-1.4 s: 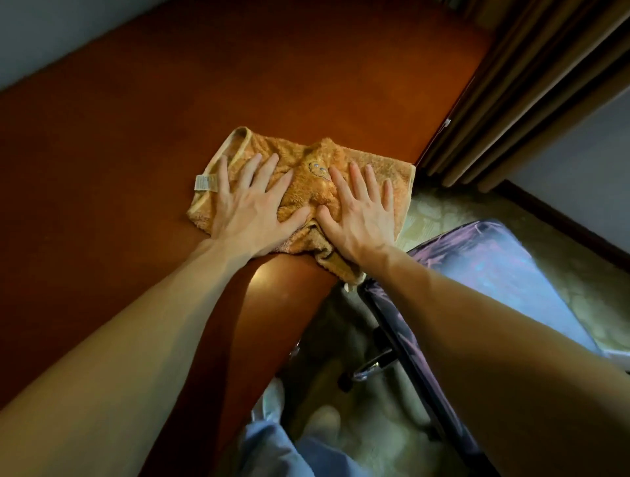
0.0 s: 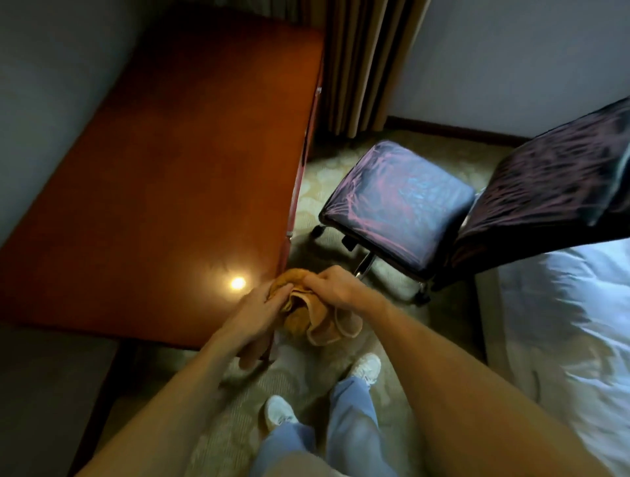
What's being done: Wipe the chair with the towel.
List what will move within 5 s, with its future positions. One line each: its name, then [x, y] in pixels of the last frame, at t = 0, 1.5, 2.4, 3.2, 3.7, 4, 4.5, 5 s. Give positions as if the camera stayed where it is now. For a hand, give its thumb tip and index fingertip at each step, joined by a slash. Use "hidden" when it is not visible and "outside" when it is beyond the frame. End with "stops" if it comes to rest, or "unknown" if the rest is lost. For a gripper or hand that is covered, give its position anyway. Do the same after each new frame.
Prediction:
orange towel: [313, 309] outside outside outside outside outside outside outside
black swivel chair with pink scribbles: [433, 216] [433, 216] [433, 216] [433, 216] [433, 216] outside outside outside
left hand: [293, 282]/[299, 287] outside outside outside outside outside outside/[628, 129] [615, 158]/[536, 169]
right hand: [298, 276]/[311, 300] outside outside outside outside outside outside outside

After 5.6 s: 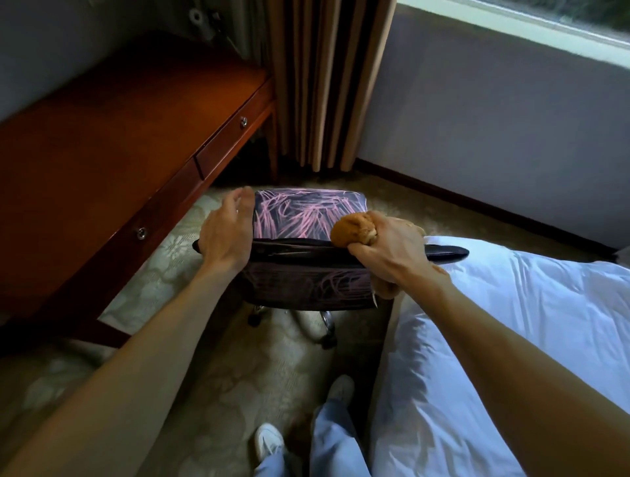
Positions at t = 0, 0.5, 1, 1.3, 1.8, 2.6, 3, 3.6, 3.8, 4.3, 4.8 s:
orange towel: [360, 236] [273, 236] [320, 239] [287, 253] [334, 235] [387, 228] [363, 259] [382, 261] [381, 261] [377, 260] [381, 268]
black swivel chair with pink scribbles: [300, 246] [322, 217] [293, 250] [321, 218] [306, 251] [333, 235] [345, 229] [318, 247] [318, 247] [318, 247] [312, 258]
left hand: [247, 188]/[243, 191] [226, 190]/[262, 195] [235, 233]/[266, 235] [228, 253]/[276, 249] [272, 249]/[294, 257] [312, 242]/[345, 258] [305, 216]/[335, 234] [252, 236]/[272, 257] [255, 254]/[270, 274] [328, 270]/[334, 281] [330, 318]/[338, 306]
right hand: [351, 241]/[360, 227] [256, 248]/[269, 234] [305, 244]/[320, 232] [272, 261]/[284, 257] [320, 244]/[334, 223] [379, 230]/[394, 215] [353, 272]/[363, 261] [362, 296]/[371, 268] [357, 290]/[368, 264] [346, 274]/[366, 260] [359, 267]/[378, 269]

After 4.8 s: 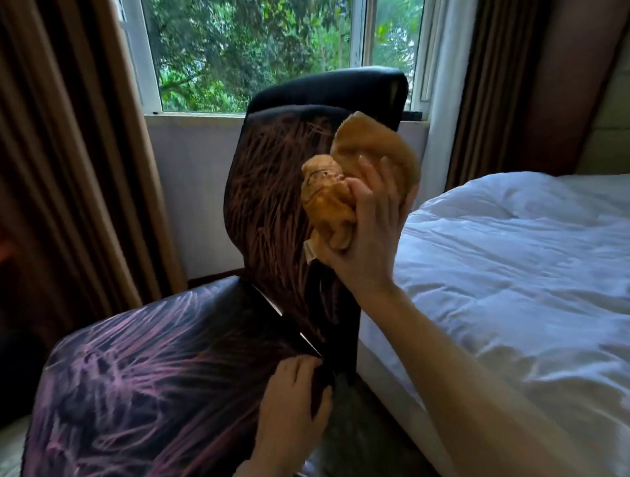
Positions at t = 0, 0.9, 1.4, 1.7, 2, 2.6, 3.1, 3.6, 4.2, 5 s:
orange towel: [349, 177] [328, 233] [371, 134] [333, 225] [325, 331] [318, 322] [311, 242] [307, 407] [311, 319] [318, 368]
black swivel chair with pink scribbles: [222, 344] [221, 348] [223, 349] [224, 350] [227, 353] [221, 359] [218, 363] [213, 364] [214, 362] [219, 369]
left hand: [332, 405]/[325, 372] outside/[274, 417] [311, 463]/[286, 421] outside/[285, 418] outside/[284, 425] [295, 473]/[292, 401] outside/[286, 424] [295, 467]/[298, 411] [302, 443]/[301, 387] [314, 427]/[316, 382]
right hand: [316, 226]/[347, 182] [299, 284]/[325, 242] [356, 191]/[367, 151] [323, 284]/[328, 249] [331, 360]/[326, 344] [306, 368]/[313, 355] [301, 293]/[317, 260] [325, 459]/[307, 418] [310, 347]/[321, 324] [316, 409]/[336, 364]

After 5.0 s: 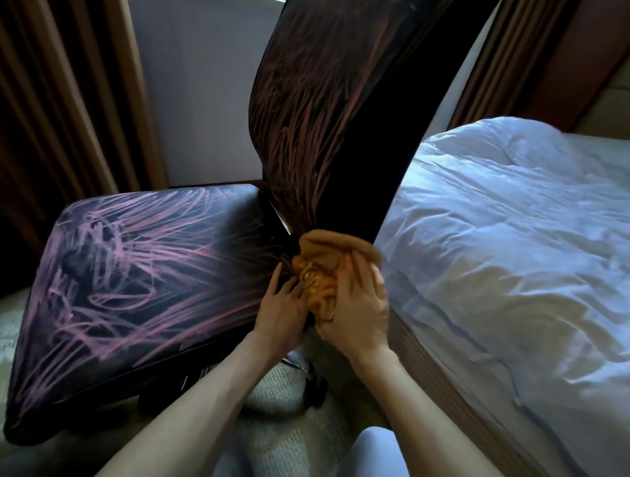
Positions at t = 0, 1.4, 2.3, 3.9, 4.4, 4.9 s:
orange towel: [330, 266] [334, 286] [314, 281] [332, 320] [337, 335] [297, 375]
black swivel chair with pink scribbles: [226, 261] [228, 257] [239, 261] [220, 310] [225, 323] [231, 337]
left hand: [318, 316]/[321, 280] [311, 324]/[316, 291] [139, 303]/[128, 280] [53, 397]/[92, 427] unknown
right hand: [324, 300]/[349, 263] [336, 307]/[340, 273] [311, 312]/[321, 273] [325, 325]/[349, 313] [321, 340]/[346, 327] [268, 381]/[295, 369]

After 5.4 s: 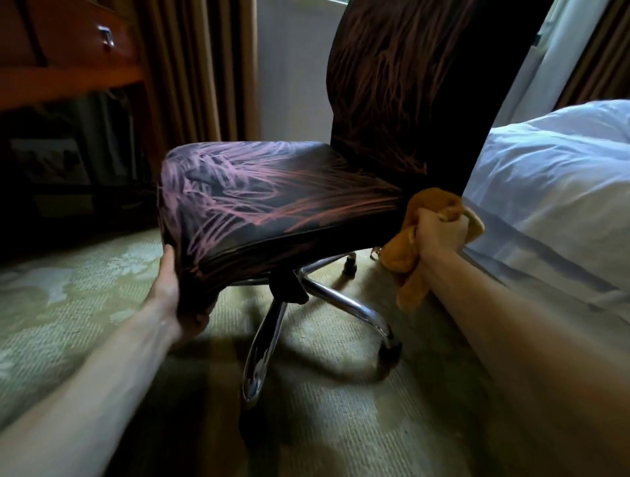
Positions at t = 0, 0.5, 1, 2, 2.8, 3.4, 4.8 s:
orange towel: [423, 231] [309, 267] [363, 238] [317, 276] [296, 335] [401, 315] [382, 263]
black swivel chair with pink scribbles: [325, 192] [315, 188] [307, 187] [303, 194] [307, 189] [293, 188] [287, 193]
left hand: [174, 234]/[210, 274] [180, 247]/[226, 254] [178, 243]/[228, 271] [214, 272]/[256, 281] [232, 278]/[266, 293] [329, 287]/[343, 294] [232, 262]/[253, 260]
right hand: [419, 216]/[437, 213] [283, 289]/[302, 278] [334, 256]/[356, 250] [279, 309]/[307, 288] [281, 372]/[300, 340] [391, 335]/[414, 310] [335, 276]/[368, 267]

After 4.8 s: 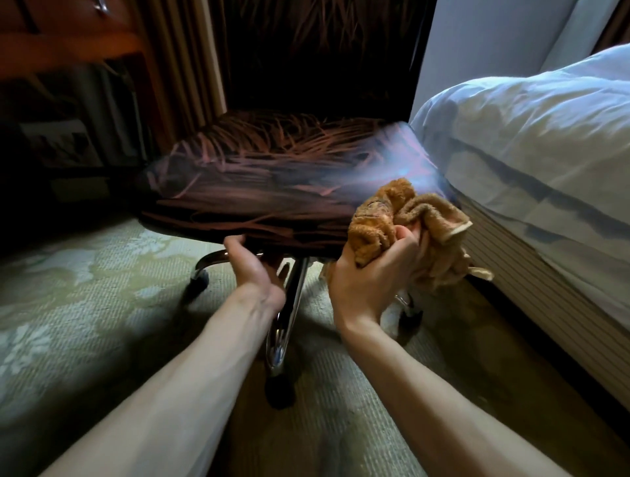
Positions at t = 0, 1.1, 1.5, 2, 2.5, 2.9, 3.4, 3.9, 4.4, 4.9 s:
orange towel: [406, 226] [376, 209] [438, 197] [297, 204] [433, 188] [275, 198] [381, 174] [256, 195] [365, 190] [256, 214]
black swivel chair with pink scribbles: [300, 157] [303, 147] [302, 142] [314, 133] [296, 142] [307, 133] [292, 146] [302, 138] [296, 148] [302, 143]
left hand: [247, 232]/[268, 230] [232, 227]/[253, 226] [228, 227]/[247, 224] [245, 218]/[264, 223] [236, 228]/[256, 226] [235, 228]/[269, 215] [144, 234]/[185, 226] [183, 247]/[212, 231] [180, 241]/[201, 234] [203, 250]/[234, 235]
right hand: [356, 243]/[391, 231] [373, 212]/[399, 192] [410, 199]/[448, 184] [247, 237]/[284, 205] [403, 195]/[431, 185] [229, 240]/[257, 206] [353, 194]/[387, 168] [208, 221]/[229, 192] [347, 206]/[372, 183] [217, 231]/[257, 197]

